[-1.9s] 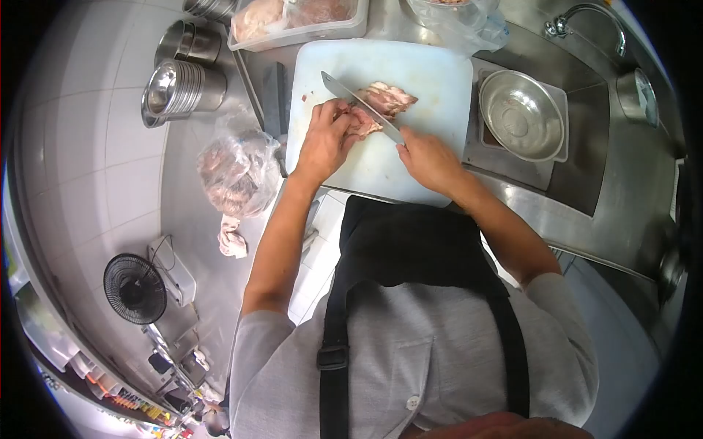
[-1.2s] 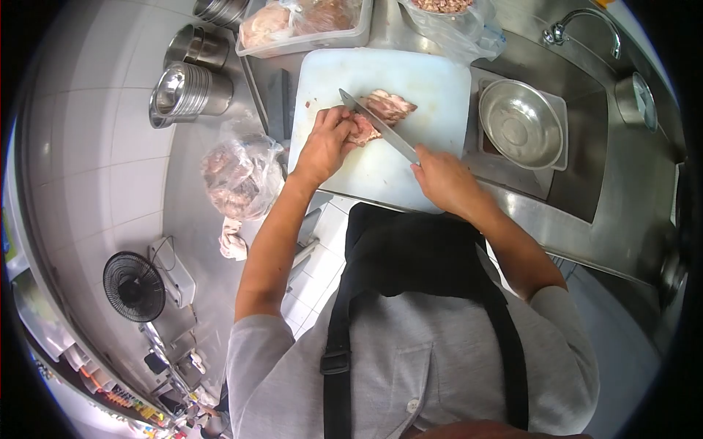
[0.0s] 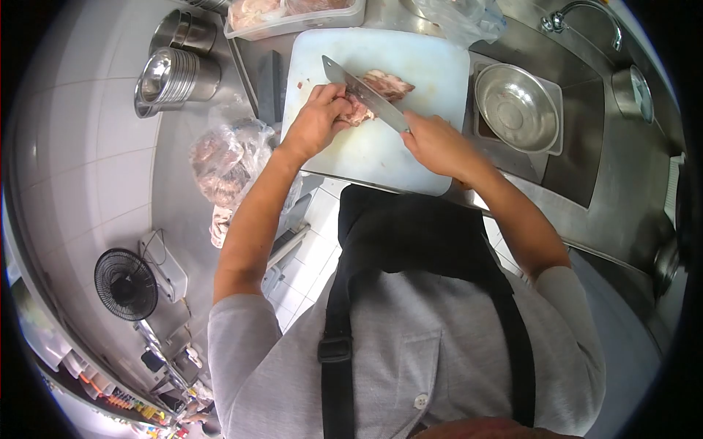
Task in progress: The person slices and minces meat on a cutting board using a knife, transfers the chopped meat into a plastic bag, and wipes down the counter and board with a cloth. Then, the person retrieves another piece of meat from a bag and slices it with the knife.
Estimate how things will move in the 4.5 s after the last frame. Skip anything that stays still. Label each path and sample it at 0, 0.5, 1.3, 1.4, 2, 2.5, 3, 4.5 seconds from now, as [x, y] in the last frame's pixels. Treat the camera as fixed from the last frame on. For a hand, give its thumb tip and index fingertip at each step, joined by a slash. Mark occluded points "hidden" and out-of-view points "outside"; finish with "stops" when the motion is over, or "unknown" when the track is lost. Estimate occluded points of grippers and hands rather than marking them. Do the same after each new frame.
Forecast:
large kitchen knife: [376, 102] [364, 103] [360, 104] [363, 108] [374, 104] [375, 106] [372, 106] [360, 105]
piece of marbled meat: [356, 109] [351, 110] [351, 111] [352, 114] [352, 114] [348, 110] [349, 111] [344, 118]
left hand: [347, 128]/[351, 114] [346, 131]/[347, 118] [345, 123]/[345, 110] [345, 103]/[343, 92] [347, 92]/[340, 81] [339, 126]/[338, 116] [339, 126]/[339, 116] [336, 110]/[329, 98]
right hand: [406, 139]/[414, 132] [396, 141]/[402, 133] [399, 146]/[399, 140] [399, 146]/[400, 141] [405, 137]/[408, 130] [408, 138]/[415, 133] [406, 138]/[410, 131] [394, 135]/[393, 126]

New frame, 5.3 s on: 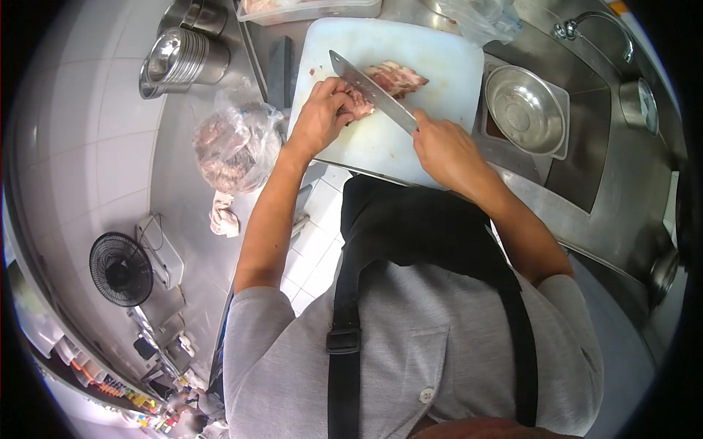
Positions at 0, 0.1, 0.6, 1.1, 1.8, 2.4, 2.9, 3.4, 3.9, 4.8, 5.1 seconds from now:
large kitchen knife: [381, 99] [383, 100] [381, 100] [375, 96] [367, 111] [372, 92] [372, 96] [368, 94] [360, 92] [357, 111] [365, 103]
piece of marbled meat: [357, 103] [356, 104] [356, 104] [355, 104] [345, 111] [351, 105] [351, 105] [350, 104] [348, 105] [342, 111] [342, 111]
left hand: [349, 119]/[348, 108] [350, 118]/[349, 107] [350, 119]/[349, 108] [350, 120]/[351, 109] [355, 84]/[353, 74] [346, 120]/[344, 109] [344, 115]/[344, 107] [345, 117]/[344, 109] [345, 116]/[344, 109] [343, 89]/[343, 74] [344, 77]/[336, 66]
right hand: [415, 135]/[420, 123] [418, 137]/[423, 127] [408, 134]/[414, 126] [404, 124]/[408, 117] [392, 136]/[391, 129] [402, 124]/[405, 114] [403, 130]/[409, 123] [392, 124]/[399, 114] [384, 121]/[392, 113] [378, 135]/[377, 128] [391, 132]/[389, 119]

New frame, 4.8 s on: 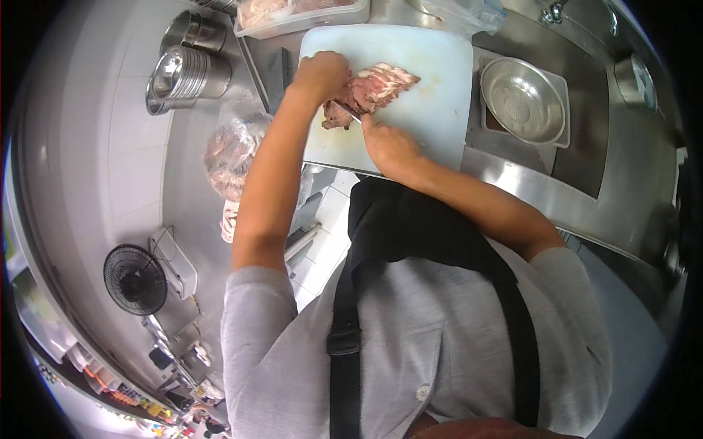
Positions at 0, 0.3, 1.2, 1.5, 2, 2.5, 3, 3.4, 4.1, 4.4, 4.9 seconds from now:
large kitchen knife: [353, 113] [359, 105] [361, 104] [353, 103] [344, 100] [339, 98] [352, 105] [344, 103] [339, 102] [338, 102] [343, 106]
left hand: [338, 93]/[336, 79] [336, 81]/[328, 71] [337, 118]/[335, 112] [338, 119]/[336, 113] [338, 118]/[336, 111] [338, 121]/[335, 113] [337, 124]/[335, 116] [336, 120]/[336, 114] [340, 123]/[339, 116] [335, 120]/[333, 113] [329, 90]/[326, 75]
right hand: [374, 135]/[373, 128] [386, 131]/[384, 119] [398, 134]/[396, 121] [389, 131]/[391, 120] [382, 128]/[379, 115] [378, 127]/[374, 109] [392, 138]/[391, 119] [384, 133]/[383, 117] [381, 134]/[376, 120] [376, 133]/[374, 123] [375, 128]/[368, 106]

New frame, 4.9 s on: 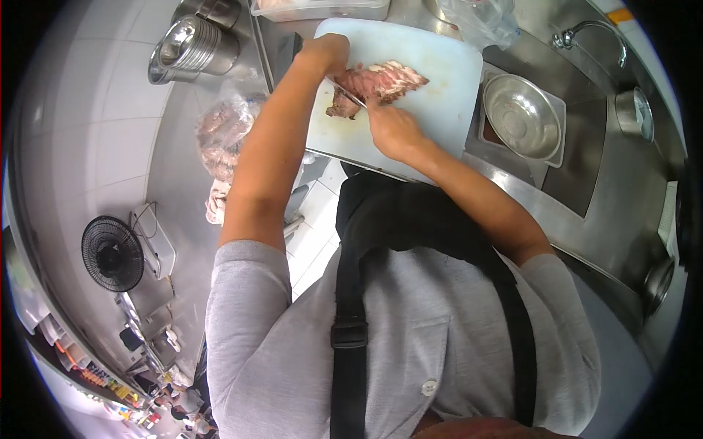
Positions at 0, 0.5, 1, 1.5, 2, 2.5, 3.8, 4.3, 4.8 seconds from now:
large kitchen knife: [350, 95] [348, 88] [356, 90] [350, 93] [344, 90] [336, 88] [349, 95] [348, 92] [342, 90]
left hand: [338, 79]/[337, 64] [341, 110]/[338, 104] [341, 113]/[340, 108] [342, 110]/[340, 106] [342, 110]/[340, 104] [338, 111]/[338, 105] [335, 108]/[333, 105] [339, 109]/[339, 104] [340, 110]/[338, 105]
right hand: [380, 122]/[376, 99] [385, 119]/[379, 108] [389, 124]/[389, 111] [389, 128]/[386, 113] [382, 122]/[377, 111] [371, 117]/[368, 109] [385, 127]/[384, 109] [375, 120]/[381, 111] [375, 121]/[374, 108]

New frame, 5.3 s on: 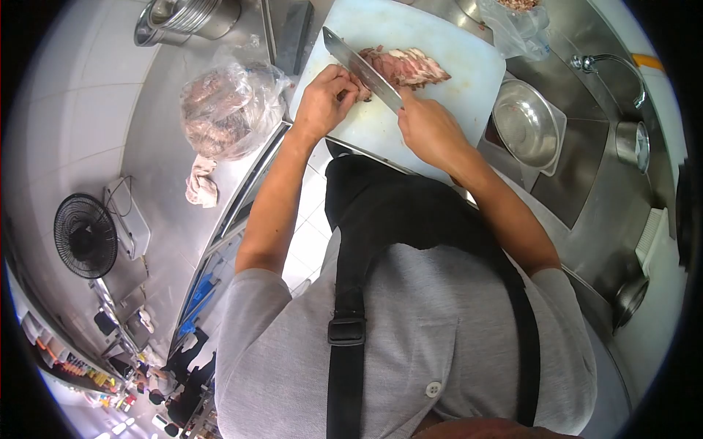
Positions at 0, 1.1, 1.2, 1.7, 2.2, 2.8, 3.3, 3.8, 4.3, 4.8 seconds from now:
large kitchen knife: [371, 77] [359, 78] [353, 71] [359, 73] [362, 83] [354, 81] [354, 78] [359, 77] [361, 76] [356, 73]
left hand: [354, 92]/[353, 88] [352, 95]/[352, 88] [353, 98]/[353, 92] [343, 105]/[344, 92] [345, 98]/[344, 90] [344, 94]/[344, 87] [338, 93]/[340, 84] [338, 96]/[334, 88] [346, 82]/[344, 75] [342, 83]/[343, 76]
right hand: [401, 111]/[407, 105] [397, 113]/[394, 105] [390, 113]/[388, 104] [389, 107]/[393, 94] [400, 119]/[402, 108] [395, 112]/[392, 106] [389, 109]/[388, 103] [386, 110]/[392, 96] [395, 111]/[396, 101] [387, 104]/[392, 88]

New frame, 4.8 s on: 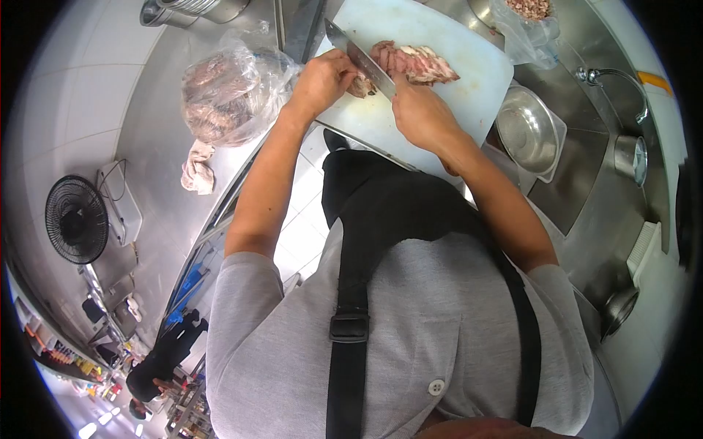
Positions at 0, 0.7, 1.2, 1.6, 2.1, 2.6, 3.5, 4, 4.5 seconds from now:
large kitchen knife: [368, 66] [361, 65] [364, 65] [368, 67] [369, 83] [356, 75] [349, 73] [351, 78] [359, 66]
piece of marbled meat: [361, 85] [359, 85] [358, 79] [353, 81] [353, 83] [344, 79] stops
left hand: [351, 74]/[353, 68] [351, 75]/[350, 67] [364, 88]/[359, 73] [338, 94]/[339, 79] [343, 85]/[342, 79] [335, 81]/[335, 75] [337, 83]/[335, 78] [332, 84]/[333, 80] [332, 84]/[330, 74]
right hand: [397, 99]/[402, 83] [390, 102]/[392, 88] [391, 97]/[390, 74] [402, 102]/[397, 84] [403, 114]/[406, 102] [382, 102]/[389, 97] [383, 101]/[385, 98] [384, 100]/[388, 94] [388, 91]/[394, 87]

